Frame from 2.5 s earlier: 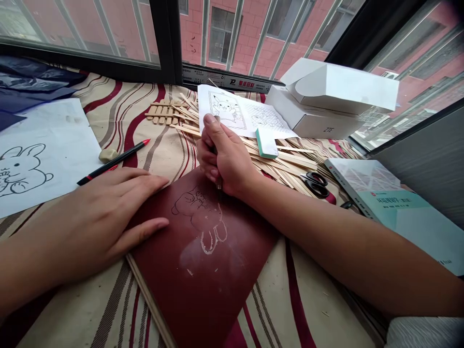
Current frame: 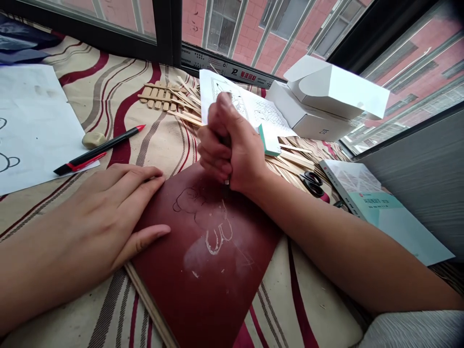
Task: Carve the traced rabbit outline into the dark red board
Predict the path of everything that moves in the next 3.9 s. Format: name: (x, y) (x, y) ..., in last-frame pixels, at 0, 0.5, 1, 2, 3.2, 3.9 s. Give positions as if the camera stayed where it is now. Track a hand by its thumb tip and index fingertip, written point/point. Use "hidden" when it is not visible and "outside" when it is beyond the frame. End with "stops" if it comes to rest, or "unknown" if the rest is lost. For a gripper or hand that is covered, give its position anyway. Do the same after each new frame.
wooden-handled carving tool: (226, 145) (229, 147) (223, 143) (229, 148) (208, 146) (208, 151)
right hand: (211, 70)/(224, 138) (223, 59)/(223, 140) (201, 68)/(211, 140) (223, 64)/(224, 136) (168, 87)/(195, 151) (180, 71)/(204, 146)

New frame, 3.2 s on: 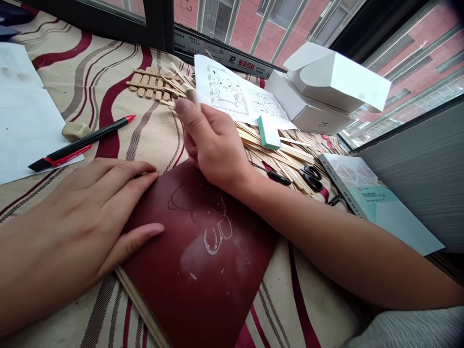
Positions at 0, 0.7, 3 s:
right hand: (156, 64)/(191, 143) (170, 41)/(200, 138) unknown

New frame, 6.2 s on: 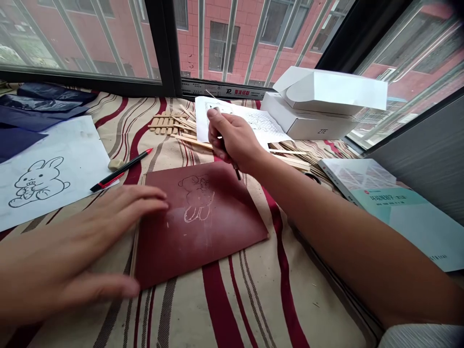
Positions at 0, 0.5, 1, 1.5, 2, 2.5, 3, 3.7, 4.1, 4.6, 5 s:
wooden-handled carving tool: (228, 145) (212, 151) (213, 149) (212, 149) (196, 151) (200, 152) (202, 153) (205, 149) (200, 149) (201, 149) (180, 160)
right hand: (202, 114)/(212, 137) (192, 105)/(203, 140) (203, 89)/(211, 142) (201, 104)/(209, 144) (167, 122)/(189, 155) (169, 117)/(190, 152) (182, 107)/(199, 148) (189, 92)/(203, 144) (172, 101)/(197, 149) (170, 112)/(197, 150) (144, 145)/(179, 171)

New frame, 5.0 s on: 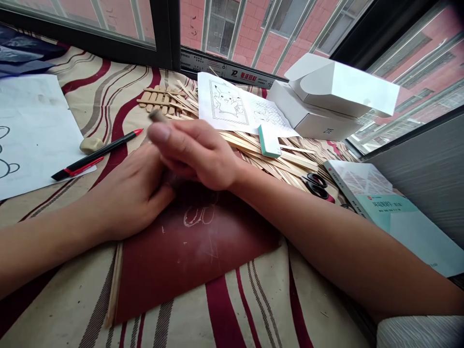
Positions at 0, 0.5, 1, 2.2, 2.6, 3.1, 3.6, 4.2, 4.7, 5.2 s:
wooden-handled carving tool: (186, 148) (201, 136) (203, 140) (238, 104) (224, 141) (221, 139) (225, 139) (210, 140) (204, 141) (199, 149)
left hand: (171, 181)/(179, 173) (167, 180)/(179, 160) (168, 177)/(180, 161) (172, 177)/(185, 158) (174, 182)/(189, 158) (173, 178)/(190, 160) (171, 179)/(189, 162) (174, 181)/(189, 164) (167, 179)/(175, 163) (170, 177)/(180, 157)
right hand: (134, 120)/(182, 162) (161, 70)/(192, 144) (159, 88)/(187, 143) outside/(229, 101) (205, 54)/(218, 134) (194, 61)/(209, 136) (208, 63)/(214, 138) (169, 92)/(197, 145) (157, 96)/(187, 146) (142, 103)/(182, 152)

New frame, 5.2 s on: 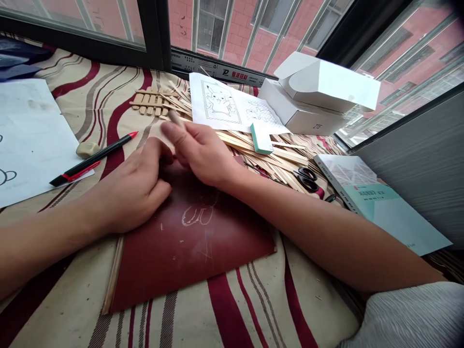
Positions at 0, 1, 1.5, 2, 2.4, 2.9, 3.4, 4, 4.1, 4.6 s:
wooden-handled carving tool: (194, 148) (217, 137) (186, 151) (192, 148) (217, 145) (217, 139) (212, 136) (214, 138) (214, 138) (188, 144)
left hand: (167, 176)/(176, 157) (166, 179)/(173, 163) (169, 178)/(179, 150) (161, 177)/(168, 162) (160, 175)/(171, 162) (160, 177)/(173, 160) (163, 175)/(172, 163) (163, 176)/(176, 160) (163, 176)/(177, 160) (166, 175)/(176, 142)
right hand: (138, 106)/(178, 152) (194, 71)/(204, 140) (130, 125)/(172, 162) (150, 128)/(172, 150) (197, 112)/(207, 132) (193, 82)/(207, 131) (173, 90)/(199, 136) (184, 77)/(202, 134) (185, 77)/(201, 134) (138, 125)/(172, 157)

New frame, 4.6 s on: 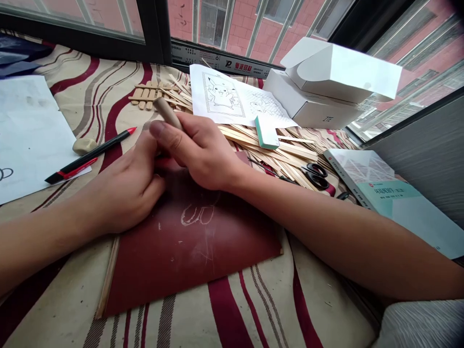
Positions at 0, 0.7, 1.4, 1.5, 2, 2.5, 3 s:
wooden-handled carving tool: (186, 138) (177, 140) (214, 127) (209, 131) (209, 132) (216, 135) (216, 134)
left hand: (165, 172)/(176, 137) (164, 169)/(167, 142) (158, 172)/(167, 158) stops
right hand: (128, 117)/(169, 153) (133, 126)/(167, 151) (198, 60)/(191, 107) (187, 72)/(182, 106) (185, 58)/(191, 109) (206, 63)/(210, 113) (192, 58)/(207, 113)

